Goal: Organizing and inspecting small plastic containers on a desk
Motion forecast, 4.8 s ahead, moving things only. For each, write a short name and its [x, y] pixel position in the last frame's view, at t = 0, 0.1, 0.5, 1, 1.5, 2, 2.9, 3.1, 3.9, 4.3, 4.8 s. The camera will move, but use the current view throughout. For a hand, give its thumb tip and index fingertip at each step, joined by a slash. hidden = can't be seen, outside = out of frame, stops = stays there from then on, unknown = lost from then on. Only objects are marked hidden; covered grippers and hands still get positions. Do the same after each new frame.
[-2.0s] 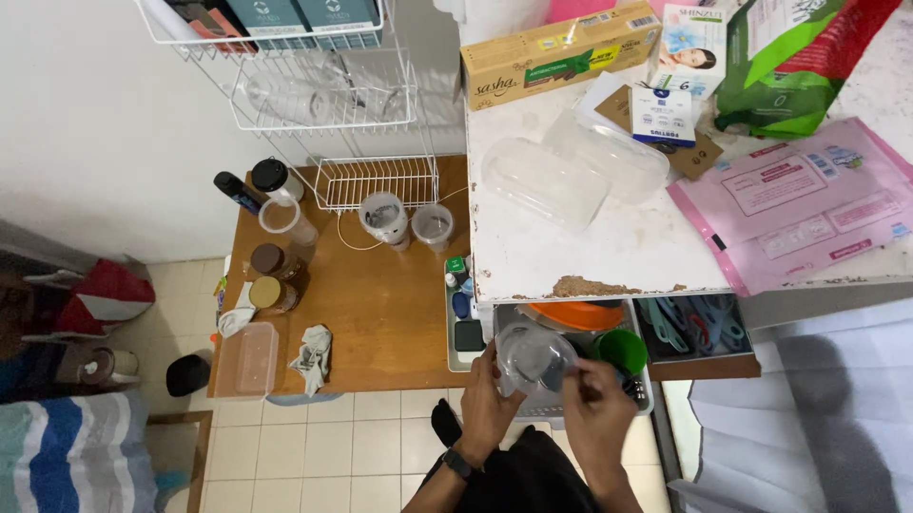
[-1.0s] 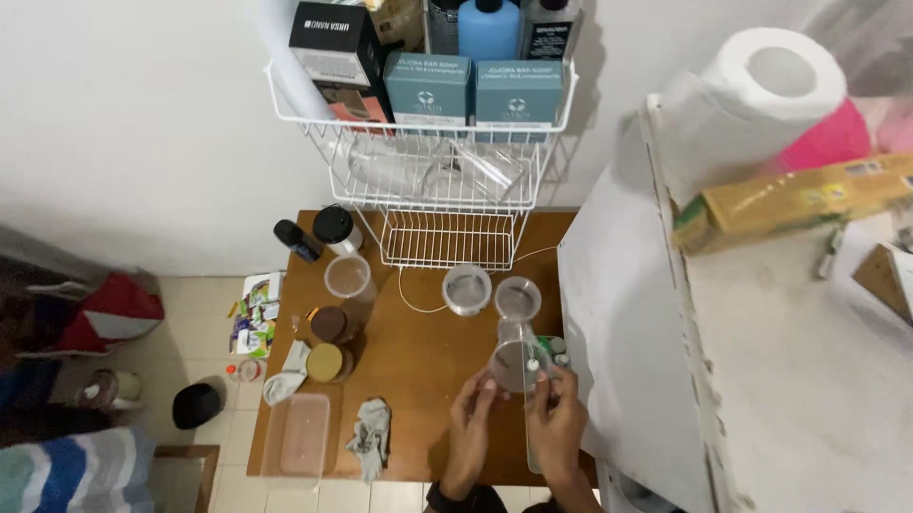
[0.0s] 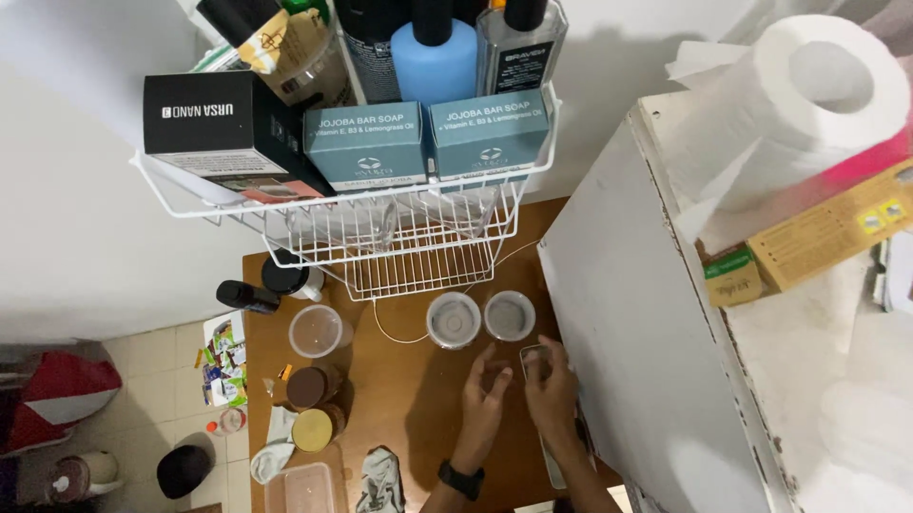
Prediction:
clear plastic cup: outside outside outside outside [694, 505] outside [523, 428] [520, 374] [507, 315] stops
left hand: [508, 370]/[494, 344] [509, 384]/[505, 362] [553, 476]/[556, 458] outside/[652, 510] outside/[646, 491] outside/[647, 489] [491, 459]/[499, 428] [497, 404]/[490, 370] [502, 359]/[489, 330] [498, 417]/[501, 404] outside/[615, 504]
right hand: [534, 355]/[539, 337] [537, 379]/[531, 372] outside outside [700, 493]/[697, 488] outside [558, 435]/[555, 424] [549, 385]/[553, 375] [529, 335]/[535, 322] [530, 446]/[523, 436] outside

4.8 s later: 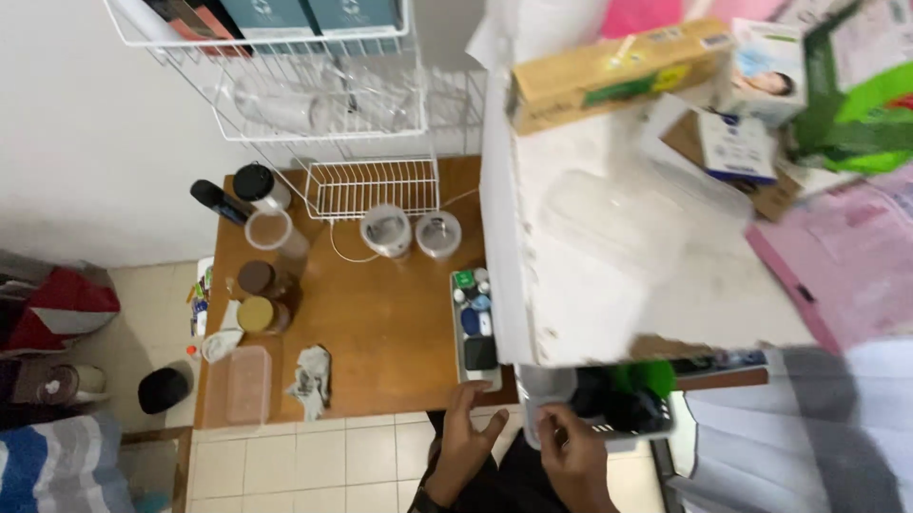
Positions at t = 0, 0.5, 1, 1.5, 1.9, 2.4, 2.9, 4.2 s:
clear plastic cup: [548, 382] [546, 380] [545, 378] [570, 401] [488, 439] [424, 286] [431, 237] [434, 231]
left hand: [502, 410]/[492, 386] [552, 422]/[516, 379] [548, 414]/[519, 374] [531, 428]/[517, 394] [434, 444]/[449, 426] [386, 310]/[405, 300] [404, 252]/[411, 241] [485, 402]/[481, 384]
right hand: [543, 420]/[536, 419] [564, 390]/[572, 392] [569, 388]/[567, 391] [600, 416]/[602, 408] [524, 444]/[523, 442] [439, 302]/[450, 299] [438, 240]/[445, 246] [536, 412]/[533, 412]

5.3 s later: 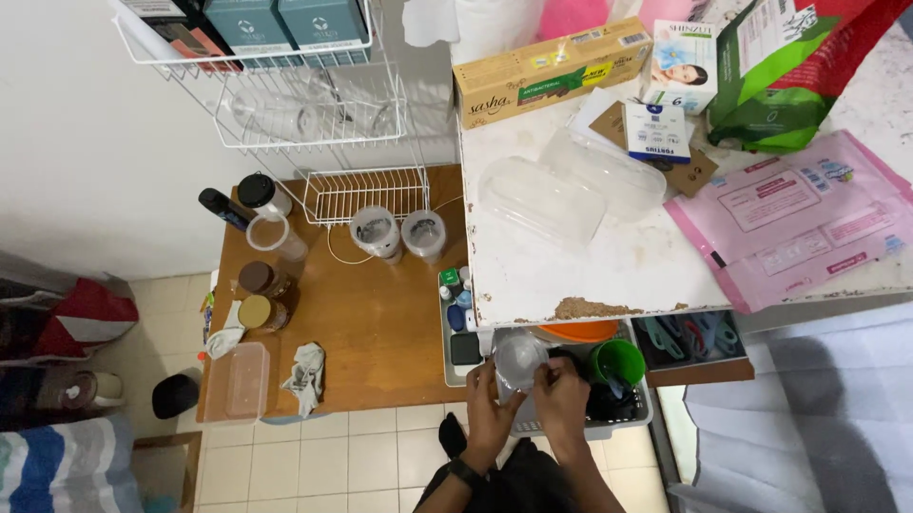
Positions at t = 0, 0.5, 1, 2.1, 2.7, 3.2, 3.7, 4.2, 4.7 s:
clear plastic cup: [519, 358] [521, 382] [501, 435] [403, 271] [418, 227] stops
left hand: [523, 392]/[497, 356] [521, 413]/[498, 376] [507, 462]/[477, 422] [390, 308]/[385, 285] [396, 256]/[397, 235] [395, 277]/[399, 257] [408, 352]/[417, 347] [490, 431]/[497, 421] [533, 433]/[542, 426]
right hand: [542, 368]/[543, 370] [548, 395]/[553, 395] [527, 455]/[533, 446] [411, 283]/[420, 278] [422, 238]/[426, 241] [415, 265]/[424, 258] [422, 389]/[420, 388] [532, 451]/[526, 448] [578, 436]/[575, 429]

